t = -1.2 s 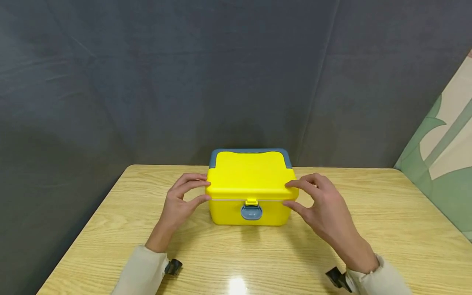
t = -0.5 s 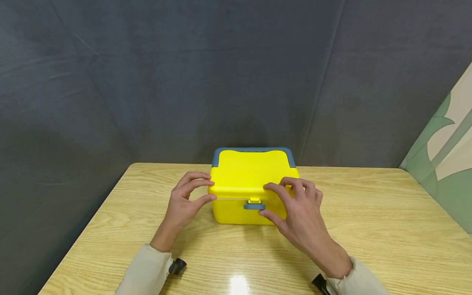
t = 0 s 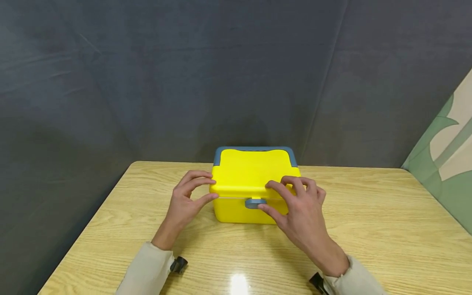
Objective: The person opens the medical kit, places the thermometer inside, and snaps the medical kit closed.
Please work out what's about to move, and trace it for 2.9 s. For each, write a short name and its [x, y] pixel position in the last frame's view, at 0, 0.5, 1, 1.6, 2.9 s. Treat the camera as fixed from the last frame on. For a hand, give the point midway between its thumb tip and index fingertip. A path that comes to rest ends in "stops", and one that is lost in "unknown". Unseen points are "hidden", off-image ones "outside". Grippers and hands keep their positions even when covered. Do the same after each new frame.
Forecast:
right hand: [268, 199] [263, 205] stops

